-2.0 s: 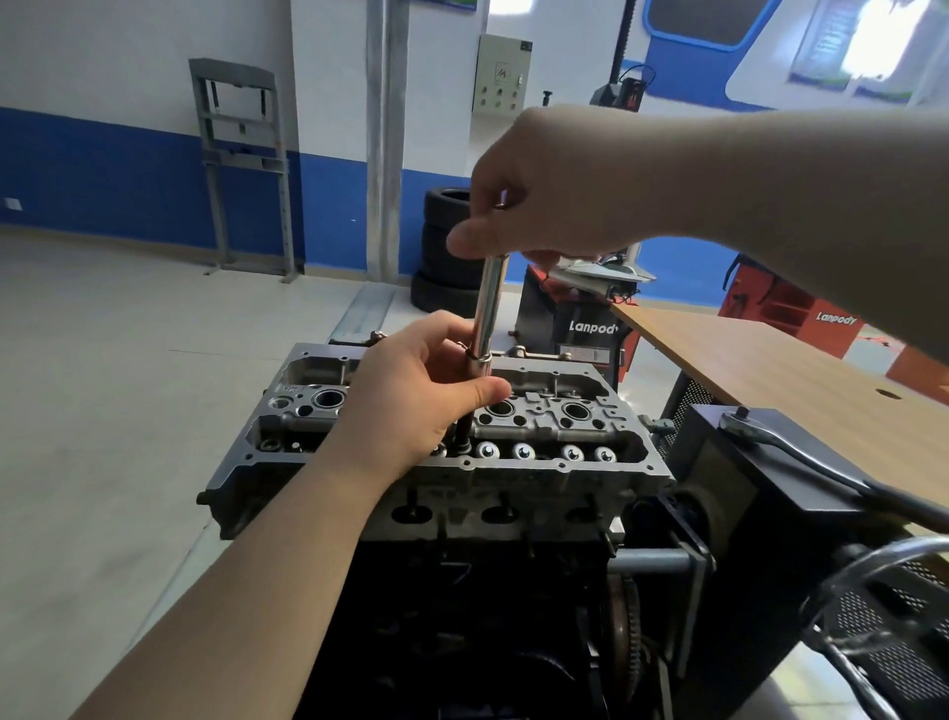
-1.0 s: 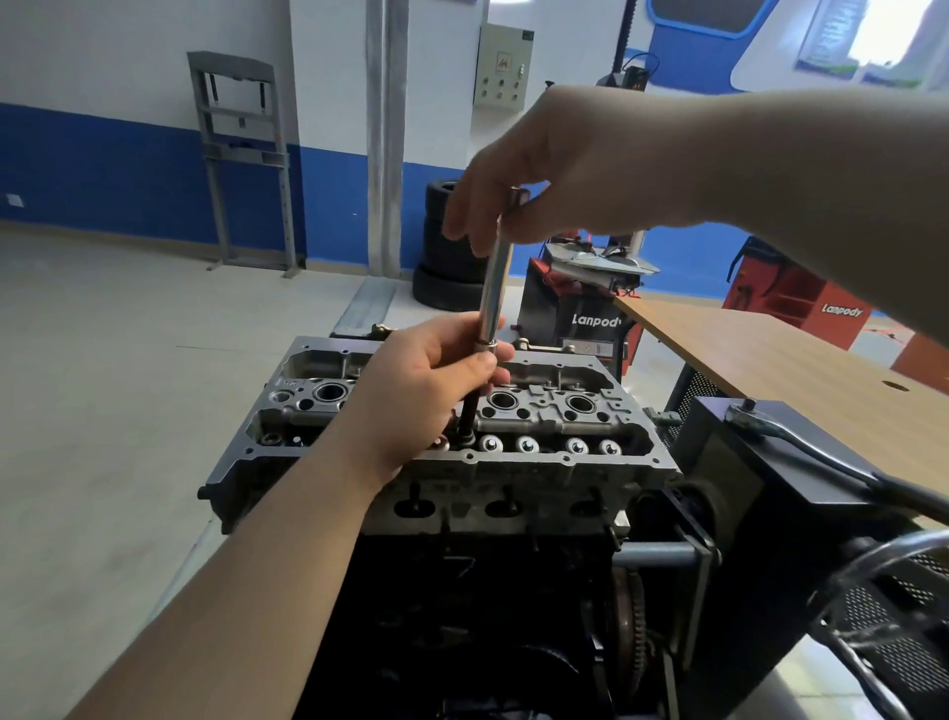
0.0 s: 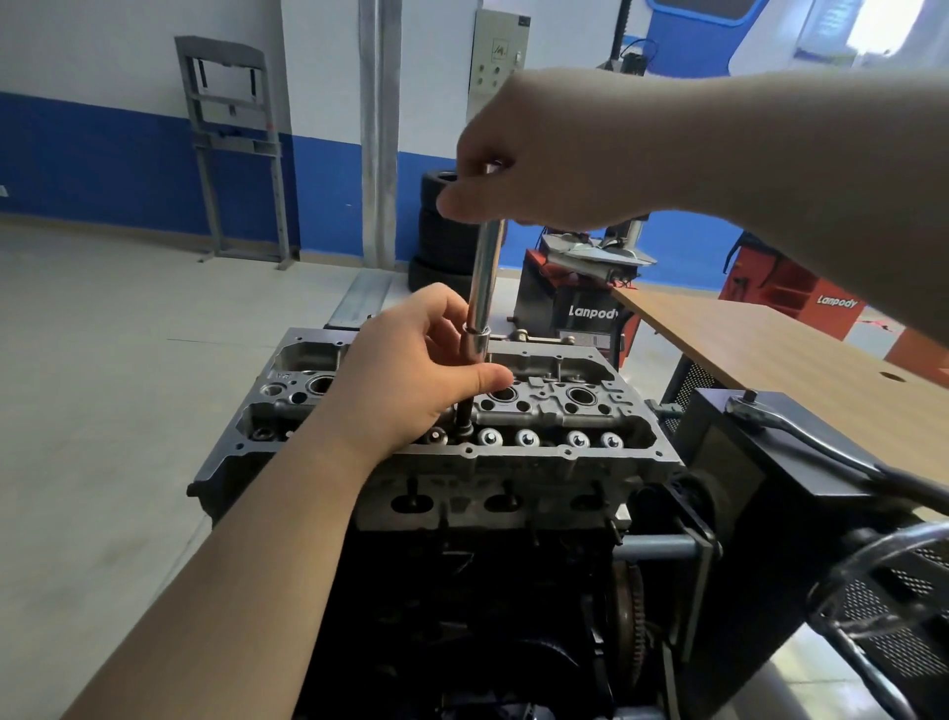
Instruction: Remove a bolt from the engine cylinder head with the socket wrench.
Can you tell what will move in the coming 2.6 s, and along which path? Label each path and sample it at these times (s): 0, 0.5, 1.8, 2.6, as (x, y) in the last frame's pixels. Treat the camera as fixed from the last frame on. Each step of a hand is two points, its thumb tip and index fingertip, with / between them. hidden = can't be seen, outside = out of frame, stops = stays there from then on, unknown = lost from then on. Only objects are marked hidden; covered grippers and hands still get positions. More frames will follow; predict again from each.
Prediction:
chrome socket extension bar with bit: (480, 297) (475, 293) (482, 295) (450, 252)
left hand: (512, 377)/(483, 340) (491, 374)/(498, 331) (504, 373)/(491, 327) (472, 310)/(468, 282)
right hand: (443, 197)/(488, 219) (487, 225)/(461, 225) (429, 229)/(463, 217) (496, 161)/(492, 202)

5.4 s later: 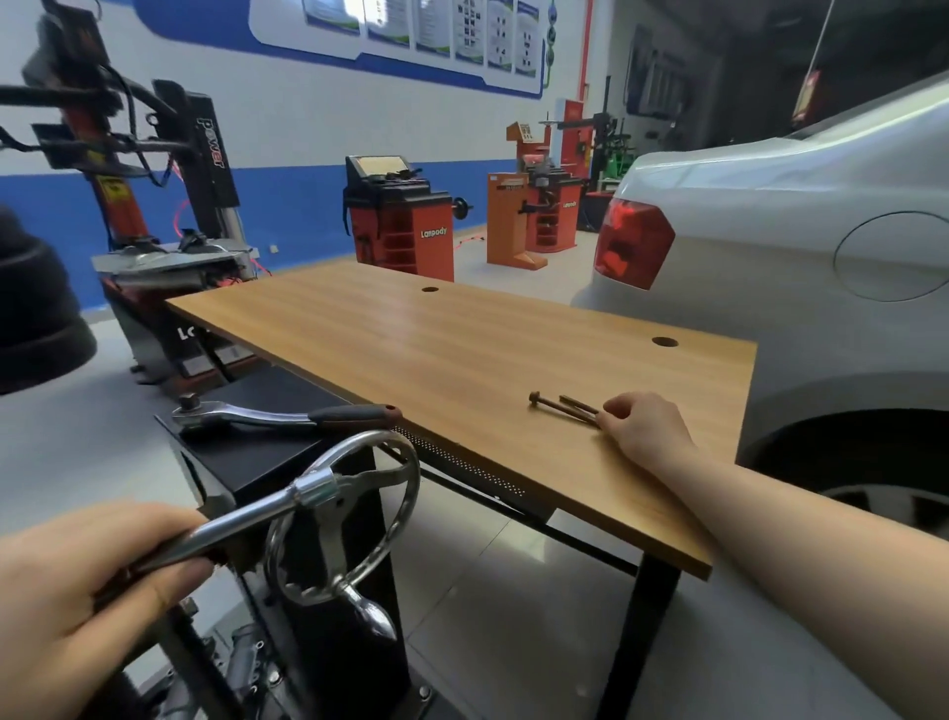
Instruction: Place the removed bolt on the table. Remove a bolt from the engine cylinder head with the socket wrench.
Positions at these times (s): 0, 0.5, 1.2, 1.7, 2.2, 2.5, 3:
ratchet wrench with red and black grip: (289, 417) (289, 417) outside outside outside outside outside

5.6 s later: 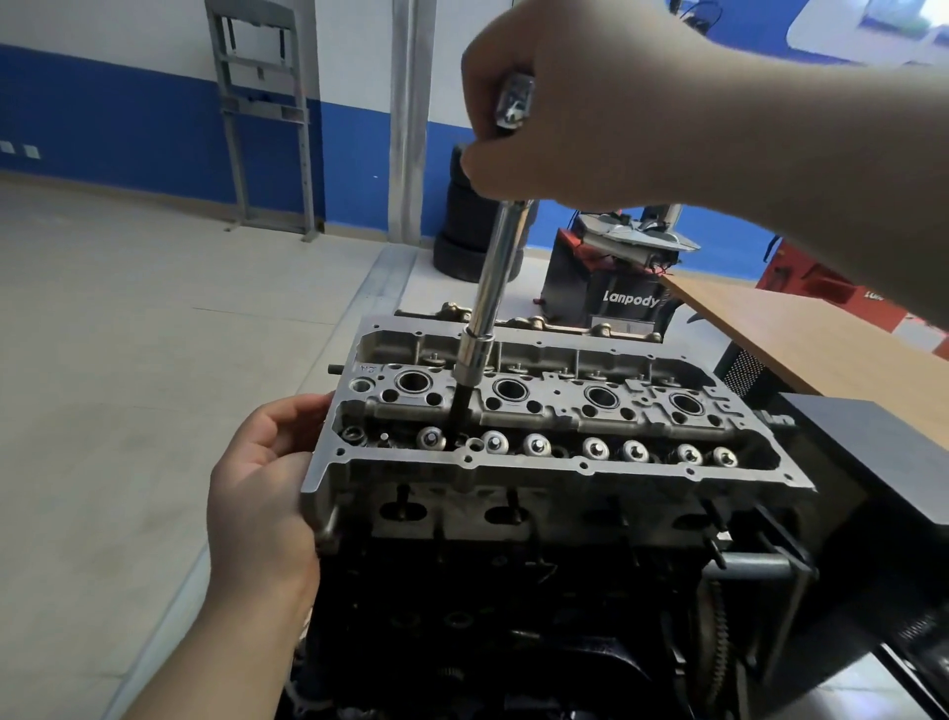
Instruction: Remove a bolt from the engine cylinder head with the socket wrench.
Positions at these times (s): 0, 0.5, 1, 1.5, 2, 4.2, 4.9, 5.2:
chrome socket extension bar with bit: hidden hidden (505, 304) (502, 290) (502, 293) hidden (511, 226) (498, 278)
ratchet wrench with red and black grip: hidden hidden (528, 130) (543, 78) (529, 109) (713, 128) (560, 124) (816, 195)

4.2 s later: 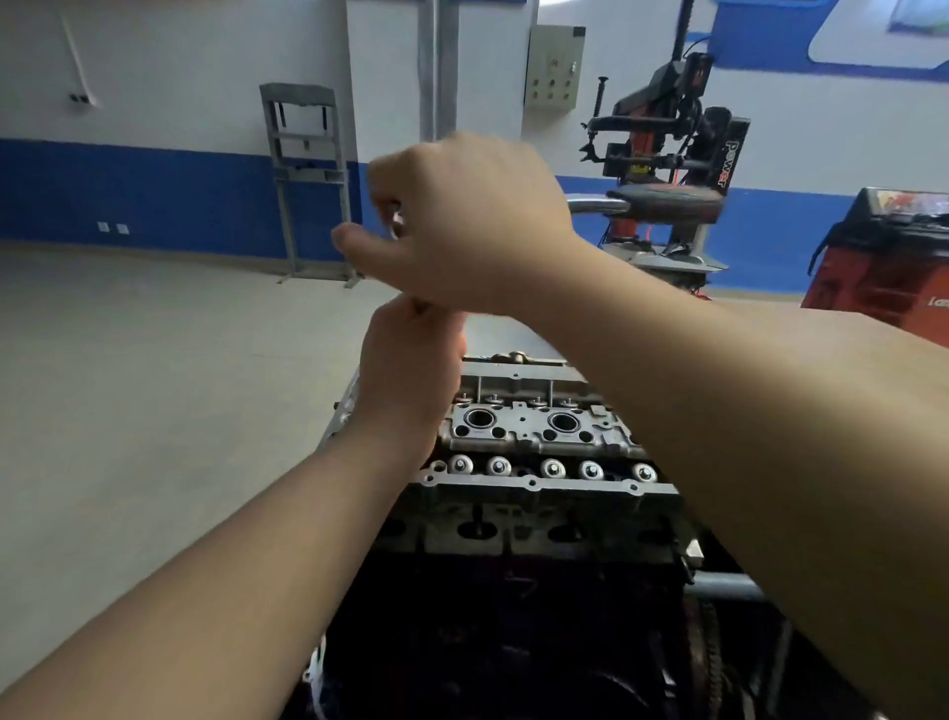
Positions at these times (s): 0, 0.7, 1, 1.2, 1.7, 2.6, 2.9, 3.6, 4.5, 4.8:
chrome socket extension bar with bit: hidden (449, 287) (439, 329) (432, 358) (430, 313) (436, 370) (438, 388) hidden (442, 314) (435, 313)
ratchet wrench with red and black grip: (586, 205) (481, 226) (723, 263) (604, 218) (588, 148) (668, 210) (637, 204) (655, 211) (588, 221) (579, 172)
left hand: (457, 320)/(450, 350) (485, 297)/(478, 328) (438, 334)/(445, 313) (466, 313)/(469, 350) (457, 296)/(454, 338) (430, 338)/(442, 351) (482, 318)/(483, 366) (444, 332)/(456, 340) (480, 312)/(468, 360) (467, 318)/(468, 361)
right hand: (347, 214)/(417, 230) (400, 216)/(426, 229) (433, 227)/(432, 224) (362, 212)/(403, 224) (351, 228)/(388, 233) (404, 219)/(430, 211) (404, 214)/(425, 198) (378, 219)/(407, 213) (415, 172)/(487, 269) (413, 111)/(495, 214)

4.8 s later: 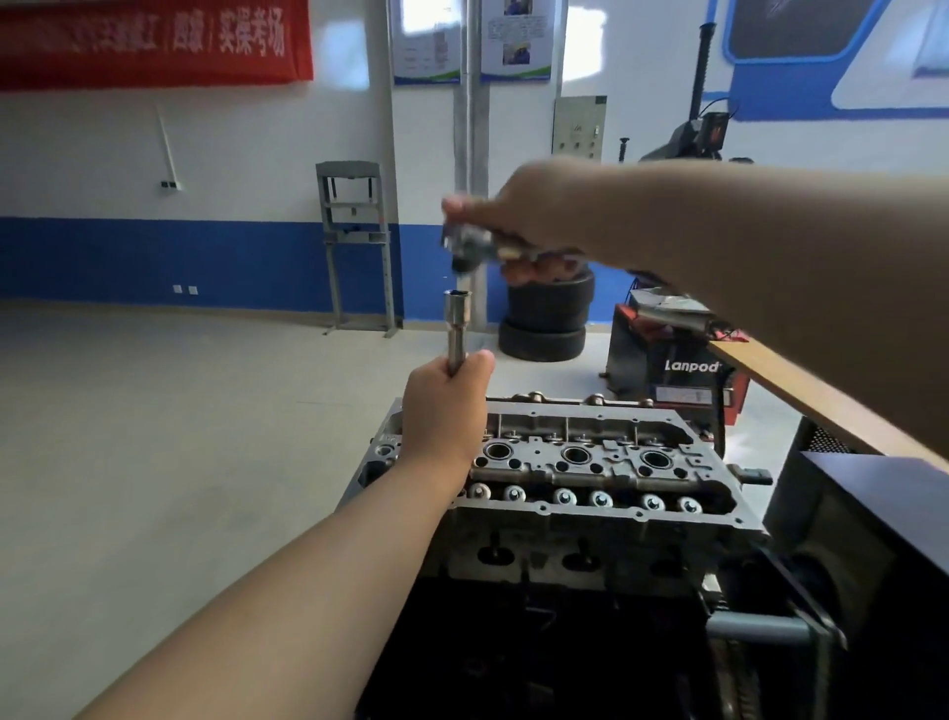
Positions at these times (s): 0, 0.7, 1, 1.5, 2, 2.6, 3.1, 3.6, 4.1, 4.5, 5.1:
chrome socket extension bar with bit: (455, 356) (457, 360) (457, 359) (460, 362) (460, 369) (452, 375) (448, 379) (457, 376) (452, 378) (462, 375) (463, 375)
ratchet wrench with red and black grip: (541, 252) (841, 446) (866, 468) (817, 475) (717, 488) stops
left hand: (483, 360)/(482, 396) (487, 367)/(478, 394) (485, 364)/(476, 392) (491, 364)/(484, 400) (493, 364)/(492, 391) (462, 387)/(455, 347) (452, 412)/(461, 387) (456, 425)/(472, 399) (477, 428)/(460, 398) (446, 347)/(470, 317) (460, 366)/(482, 332)
right hand: (435, 201)/(502, 275) (842, 458)/(799, 433) (890, 479)/(841, 446) (880, 476)/(826, 445) (452, 454)/(466, 415) (460, 394)/(452, 363) (446, 382)/(436, 378) (459, 370)/(441, 377) (460, 389)/(460, 399) (440, 458)/(430, 414) (454, 445)/(442, 422)

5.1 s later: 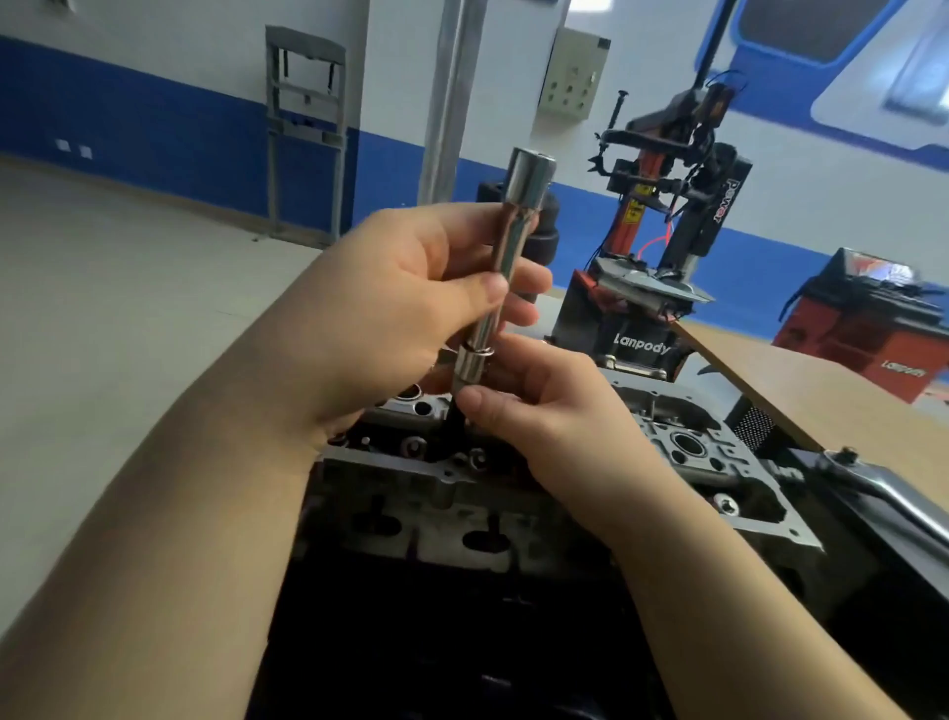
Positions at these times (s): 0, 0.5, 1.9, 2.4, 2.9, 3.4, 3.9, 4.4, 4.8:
chrome socket extension bar with bit: (494, 294) (499, 289) (492, 289) (499, 285) (495, 282) (490, 275) (485, 273) (499, 274) (506, 274)
left hand: (497, 278)/(545, 230) (502, 278)/(529, 221) (492, 285)/(513, 228) (508, 294)/(518, 229) (525, 295)/(509, 223) (540, 288)/(489, 229) (518, 276)/(507, 219) (500, 295)/(521, 229) (506, 298)/(533, 236)
right hand: (458, 392)/(442, 357) (462, 375)/(451, 352) (450, 377)/(451, 386) (456, 380)/(456, 375) (438, 380)/(465, 382) (440, 384)/(463, 402) (437, 403)/(465, 413) (448, 396)/(454, 407) (452, 397)/(460, 416)

